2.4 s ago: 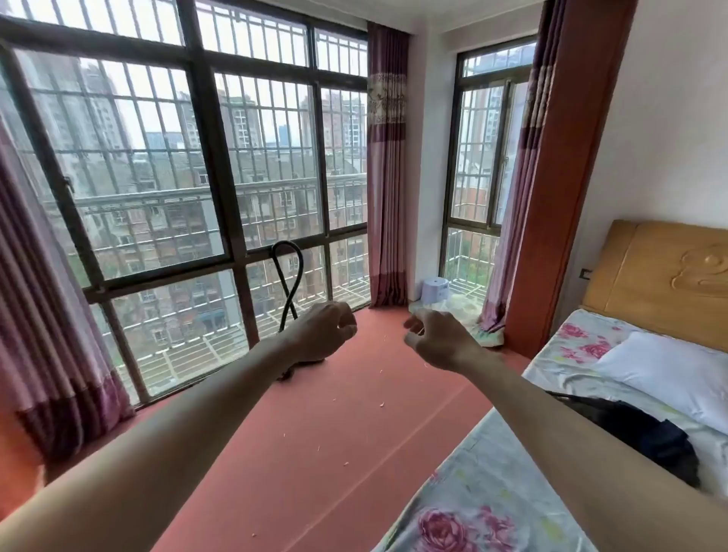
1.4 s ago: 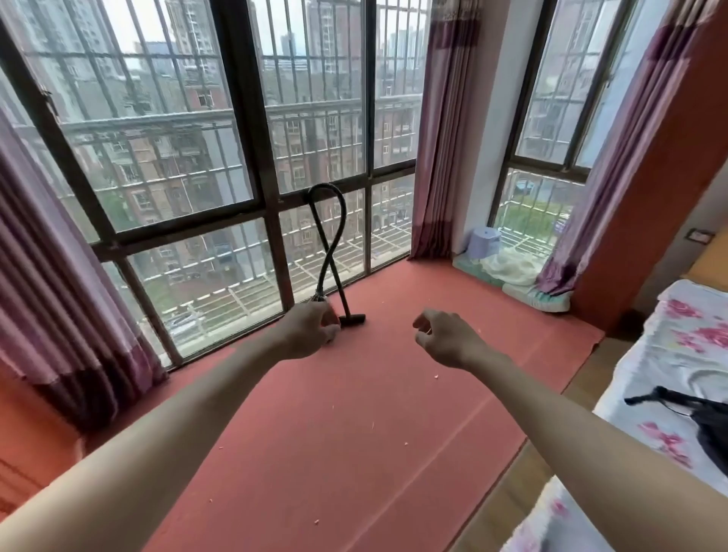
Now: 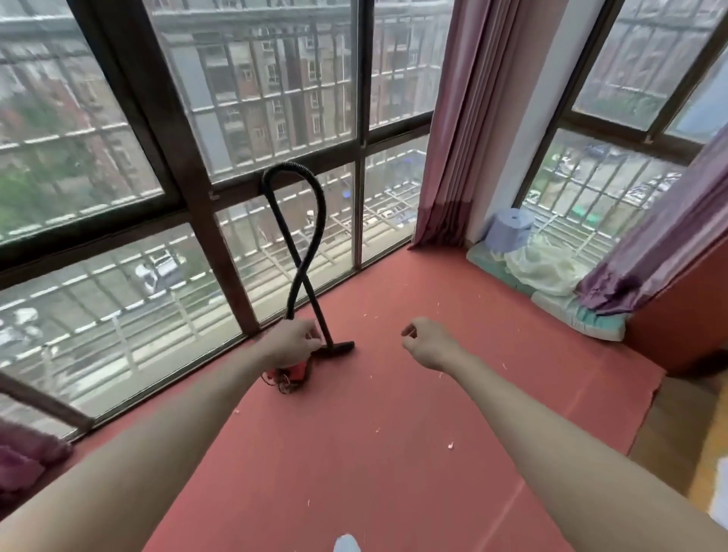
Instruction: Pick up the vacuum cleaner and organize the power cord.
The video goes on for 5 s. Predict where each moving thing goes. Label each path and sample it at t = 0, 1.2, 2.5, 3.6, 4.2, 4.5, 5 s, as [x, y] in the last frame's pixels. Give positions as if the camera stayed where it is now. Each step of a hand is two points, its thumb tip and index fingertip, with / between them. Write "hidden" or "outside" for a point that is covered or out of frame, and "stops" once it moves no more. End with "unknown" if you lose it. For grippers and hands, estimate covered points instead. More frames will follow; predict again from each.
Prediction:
black power cord with plug: [279, 380] [279, 380] [279, 380] [260, 388] [280, 378] [270, 365] [275, 364]
left hand: [319, 341]/[318, 342] [229, 263]/[232, 266] [266, 359]/[269, 360] [248, 345]/[258, 346] [270, 343]/[276, 345] [282, 340]/[275, 339] [292, 338]/[284, 340]
right hand: [405, 341]/[403, 337] [296, 243]/[298, 251] [287, 358]/[282, 356] [248, 340]/[243, 345] [275, 337]/[266, 340] [298, 322]/[294, 322] [301, 295]/[310, 294]

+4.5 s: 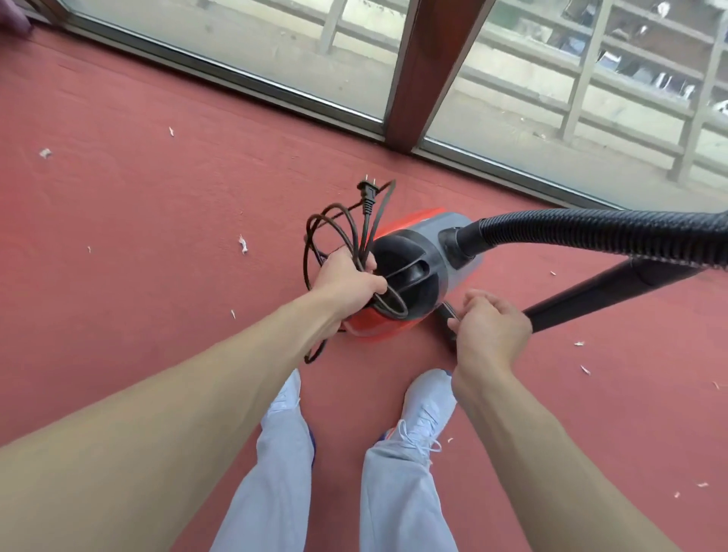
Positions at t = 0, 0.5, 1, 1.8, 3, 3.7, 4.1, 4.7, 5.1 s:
red and black canister vacuum cleaner: [404, 273] [400, 271] [386, 343] hidden hidden outside outside outside outside
black suction tube with hose and floor nozzle: [603, 290] [620, 284] outside hidden hidden outside outside [690, 526] [628, 466]
black power cord with plug: [345, 250] [360, 253] [345, 302] hidden hidden outside outside outside outside
left hand: [384, 289]/[373, 270] [412, 301]/[398, 273] [435, 397]/[411, 350] unknown
right hand: [469, 306]/[460, 293] [579, 258]/[600, 278] outside unknown

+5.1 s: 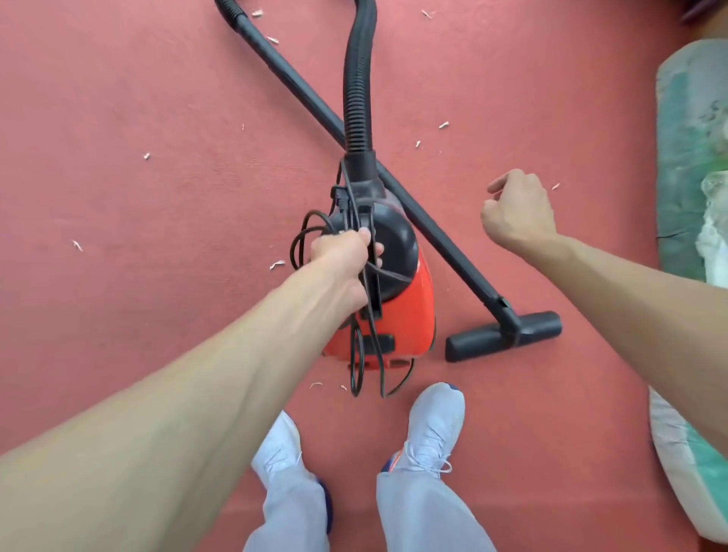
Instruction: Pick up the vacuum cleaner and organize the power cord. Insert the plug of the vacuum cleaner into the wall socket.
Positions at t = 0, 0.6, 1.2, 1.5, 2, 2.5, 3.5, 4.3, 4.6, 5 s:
red and black canister vacuum cleaner: [383, 277] [390, 244] stops
black power cord with plug: [339, 256] [354, 246] [175, 502] hidden hidden hidden hidden hidden hidden hidden
left hand: [368, 237]/[373, 236] [362, 217]/[362, 217] [222, 445]/[232, 477] unknown
right hand: [498, 204]/[491, 193] [423, 242]/[425, 222] [337, 451]/[341, 439] unknown

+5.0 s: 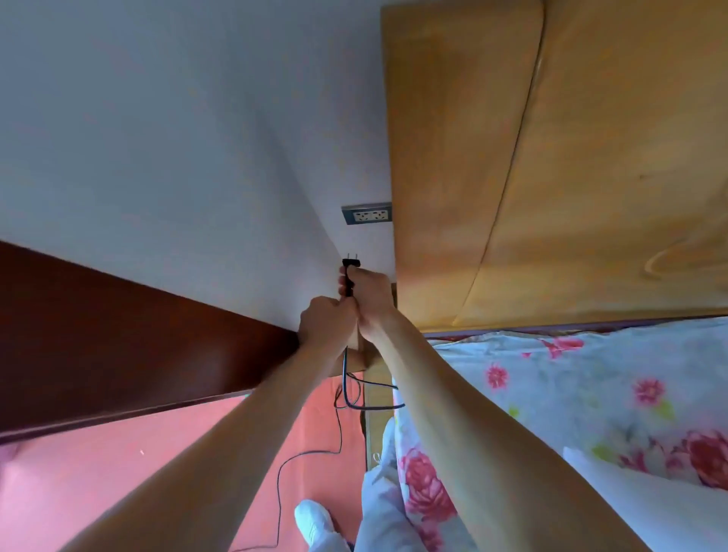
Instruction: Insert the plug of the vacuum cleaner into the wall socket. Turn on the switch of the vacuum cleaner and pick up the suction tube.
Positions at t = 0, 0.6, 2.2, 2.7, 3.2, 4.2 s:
black power cord with plug: [347, 370] [375, 361] [362, 215] [273, 494] stops
left hand: [346, 301]/[351, 323] [356, 277]/[359, 284] [351, 270]/[357, 288] [375, 356]/[379, 375] [278, 511]/[283, 544] outside
right hand: [345, 275]/[336, 274] [364, 229]/[355, 236] [362, 218]/[355, 225] unknown

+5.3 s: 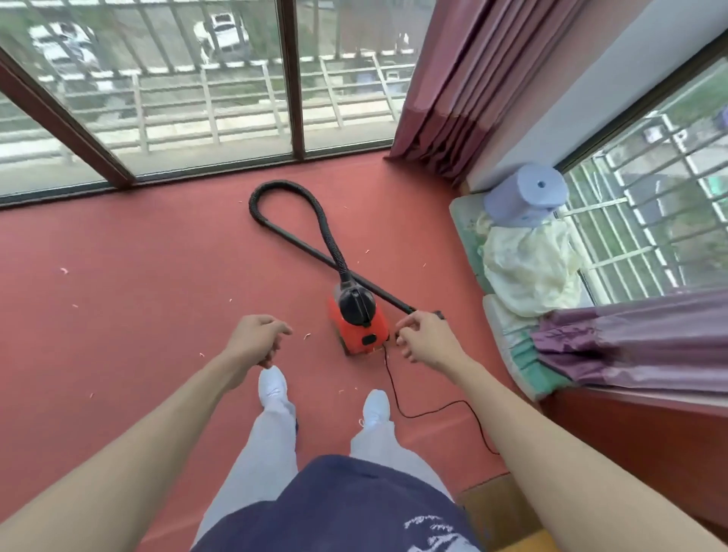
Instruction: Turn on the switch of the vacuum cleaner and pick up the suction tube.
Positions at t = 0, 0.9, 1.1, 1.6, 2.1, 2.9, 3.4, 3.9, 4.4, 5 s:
black suction tube with hose and floor nozzle: [345, 273] [345, 273] [345, 273] [345, 273] [345, 273] [345, 273] [345, 273] [341, 276] [343, 264] [338, 217]
left hand: [285, 331]/[291, 337] [363, 308]/[357, 316] [377, 304]/[377, 311] [368, 314]/[372, 312] [371, 313]/[370, 321] [327, 275]/[323, 279] [255, 242]/[259, 246] [254, 245]/[258, 245] [239, 243]/[243, 245] [274, 155]/[277, 168]
right hand: [410, 332]/[398, 332] [400, 340]/[398, 340] [384, 327]/[387, 328] [368, 324]/[372, 333] [364, 326]/[372, 336] [333, 275]/[326, 277] [282, 257]/[280, 259] [285, 245]/[292, 232] [294, 222]/[292, 215] [297, 162]/[301, 153]

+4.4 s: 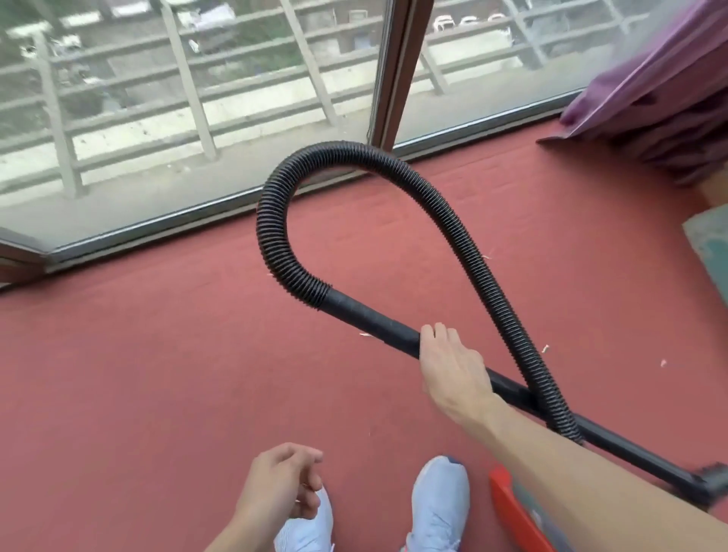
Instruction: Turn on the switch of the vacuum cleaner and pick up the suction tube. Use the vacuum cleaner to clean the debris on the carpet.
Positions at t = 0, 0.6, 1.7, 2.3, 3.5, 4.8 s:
black suction tube with hose and floor nozzle: [506, 389] outside hidden hidden hidden hidden

